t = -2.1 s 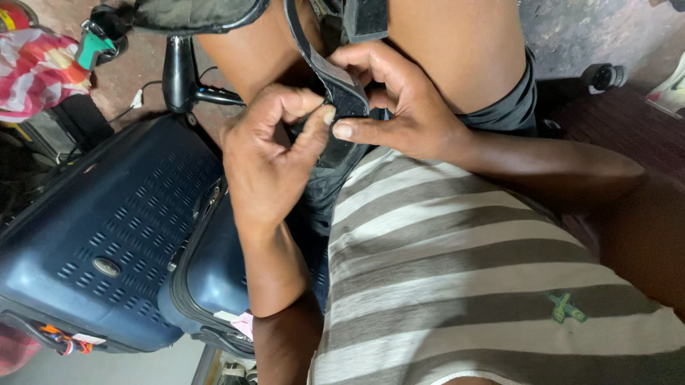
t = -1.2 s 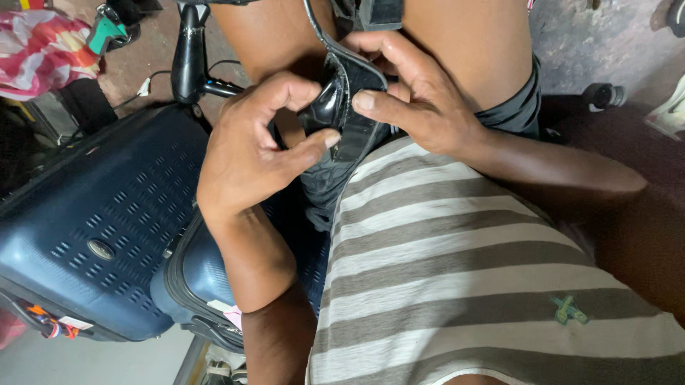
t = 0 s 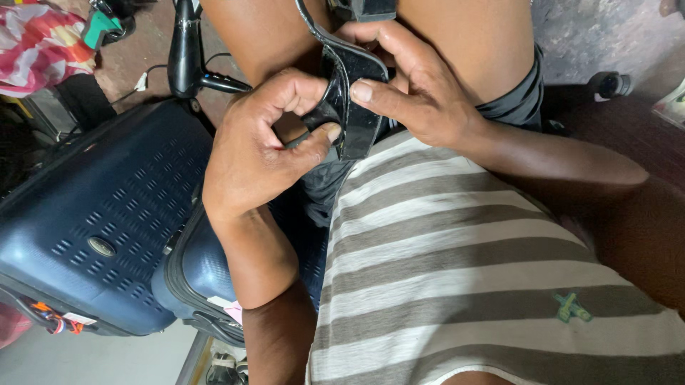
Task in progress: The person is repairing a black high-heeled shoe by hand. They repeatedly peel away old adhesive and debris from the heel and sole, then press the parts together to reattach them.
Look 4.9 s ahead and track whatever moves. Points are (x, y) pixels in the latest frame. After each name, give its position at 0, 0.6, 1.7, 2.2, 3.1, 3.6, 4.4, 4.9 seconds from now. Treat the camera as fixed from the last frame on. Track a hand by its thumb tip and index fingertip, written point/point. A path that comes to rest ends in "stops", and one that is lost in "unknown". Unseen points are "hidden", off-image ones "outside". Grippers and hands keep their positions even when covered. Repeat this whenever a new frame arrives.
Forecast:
black high-heeled platform shoe: (351, 68) (351, 68) (352, 72) (351, 74) (349, 76) (347, 78) (347, 77) (344, 83)
left hand: (334, 135)/(326, 101) (333, 133)/(318, 95) (336, 131)/(327, 94) (340, 136)/(334, 90) (329, 102)/(322, 103) (329, 103)/(322, 104) (327, 108)/(321, 98) (325, 101)/(322, 98)
right hand: (358, 93)/(344, 41) (362, 89)/(347, 40) (356, 95)/(350, 46) (353, 96)/(347, 49) (349, 115)/(344, 51) (344, 119)/(341, 52) (344, 113)/(342, 51) (345, 123)/(341, 53)

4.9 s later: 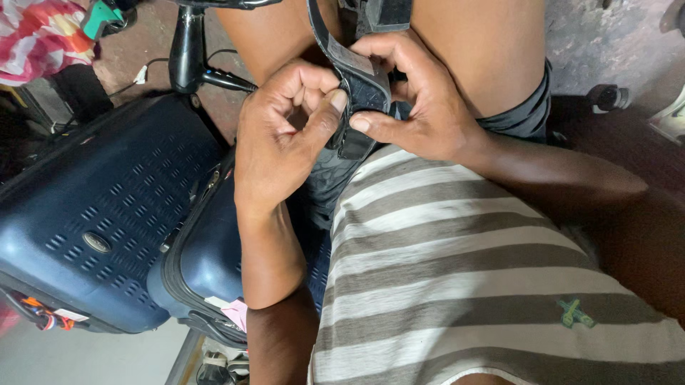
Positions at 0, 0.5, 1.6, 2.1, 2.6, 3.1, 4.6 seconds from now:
black high-heeled platform shoe: (360, 86) (364, 86) (360, 78) (357, 61) (360, 59) (341, 71) (332, 91)
left hand: (340, 102)/(338, 98) (333, 95)/(333, 86) (357, 127)/(327, 72) (316, 79)/(301, 30) (338, 73)/(333, 59) (302, 62)/(281, 59) (346, 169)/(256, 92)
right hand: (357, 124)/(359, 57) (357, 129)/(359, 55) (356, 109)/(345, 68) (402, 69)/(358, 29) (402, 66)/(382, 22) (381, 93)/(349, 54) (408, 138)/(409, 54)

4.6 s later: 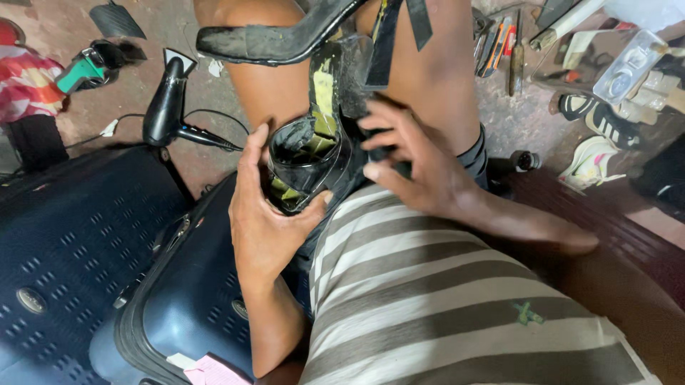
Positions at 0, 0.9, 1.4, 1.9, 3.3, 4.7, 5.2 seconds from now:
black high-heeled platform shoe: (321, 130) (323, 119) (332, 122) (332, 137) (324, 181) (436, 61) (366, 66)
left hand: (327, 196)/(261, 125) (320, 188)/(261, 120) (322, 191)/(268, 119) (312, 226)/(257, 146) (329, 277)/(276, 207) unknown
right hand: (378, 171)/(377, 111) (370, 63)/(406, 52) (375, 56)/(408, 29) (371, 70)/(392, 18) (355, 242)/(324, 184) (514, 80)/(492, 3) (436, 103)/(451, 18)

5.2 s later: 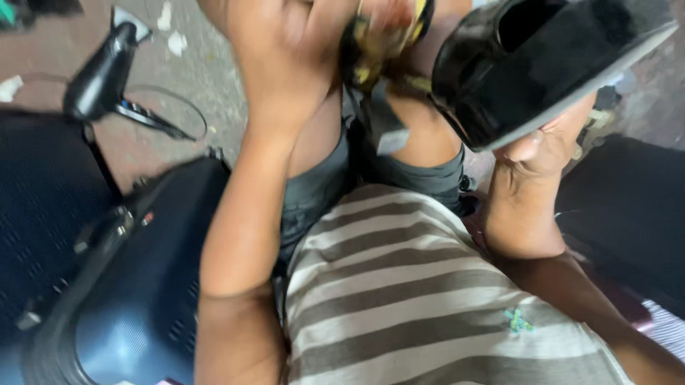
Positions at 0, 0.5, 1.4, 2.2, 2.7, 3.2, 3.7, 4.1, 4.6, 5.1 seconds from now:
black high-heeled platform shoe: (482, 75) (478, 39) (501, 34) (487, 28) (463, 50) (492, 46) (494, 49) (491, 43) (496, 31) (481, 36)
left hand: (403, 11)/outside (404, 17)/outside (380, 48)/(403, 15) (406, 65)/(408, 46) (385, 64)/(383, 59) (406, 55)/(413, 39) (407, 59)/(405, 49) (405, 56)/(407, 40) (459, 75)/(437, 2) (463, 103)/outside
right hand: (538, 123)/(539, 51) (540, 98)/(519, 32) (519, 103)/(502, 76) (530, 93)/(530, 1) (457, 139)/(525, 35) (463, 149)/(527, 68) (462, 137)/(540, 58) (482, 108)/(542, 21) (486, 95)/(529, 16) (492, 118)/(550, 8)

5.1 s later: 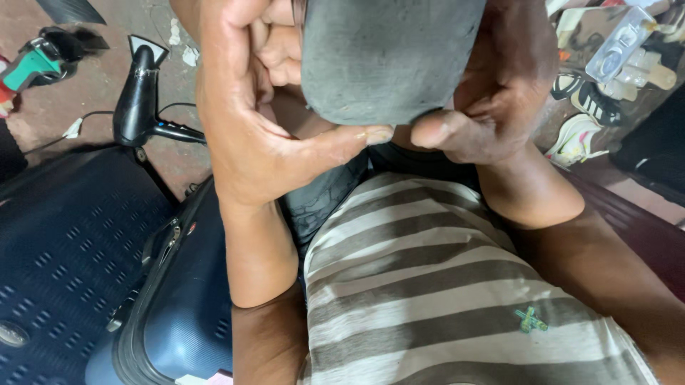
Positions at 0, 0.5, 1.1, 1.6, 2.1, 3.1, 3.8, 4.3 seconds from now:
black high-heeled platform shoe: (385, 53) (340, 43) (358, 41) (385, 7) (358, 11) (410, 56) (424, 36) (439, 32)
left hand: (388, 131)/(289, 5) (361, 108)/outside (372, 113)/outside (390, 106)/outside (384, 109)/outside (386, 155)/outside (275, 84)/(272, 34) (323, 94)/(313, 65)
right hand: (428, 139)/outside (388, 71)/(410, 61) (397, 59)/(403, 66) (404, 74)/(405, 72) (393, 67)/(395, 64) (420, 137)/(495, 25) (432, 110)/outside (486, 75)/outside

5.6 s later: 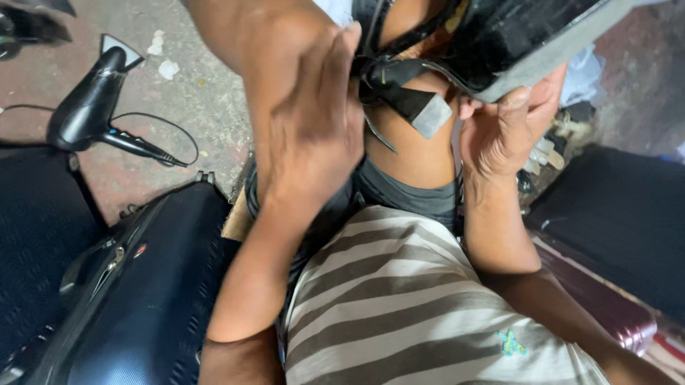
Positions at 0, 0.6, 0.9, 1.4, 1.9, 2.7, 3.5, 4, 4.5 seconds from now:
black high-heeled platform shoe: (492, 48) (466, 73) (462, 80) (460, 100) (455, 119) (448, 134) (411, 114) (447, 101) (459, 80)
left hand: (347, 92)/(351, 44) (399, 75)/(387, 39) (397, 80)/(392, 42) (394, 91)/(395, 52) (384, 97)/(390, 59) (382, 99)/(392, 63) (390, 77)/(396, 37) (430, 35)/outside (436, 44)/outside
right hand: (525, 94)/(538, 37) (489, 115)/(535, 33) (479, 136)/(511, 36) (500, 145)/(512, 48) (563, 159)/(487, 74) (523, 186)/(482, 103) (472, 186)/(495, 66) (483, 150)/(452, 52) (469, 114)/(425, 41)

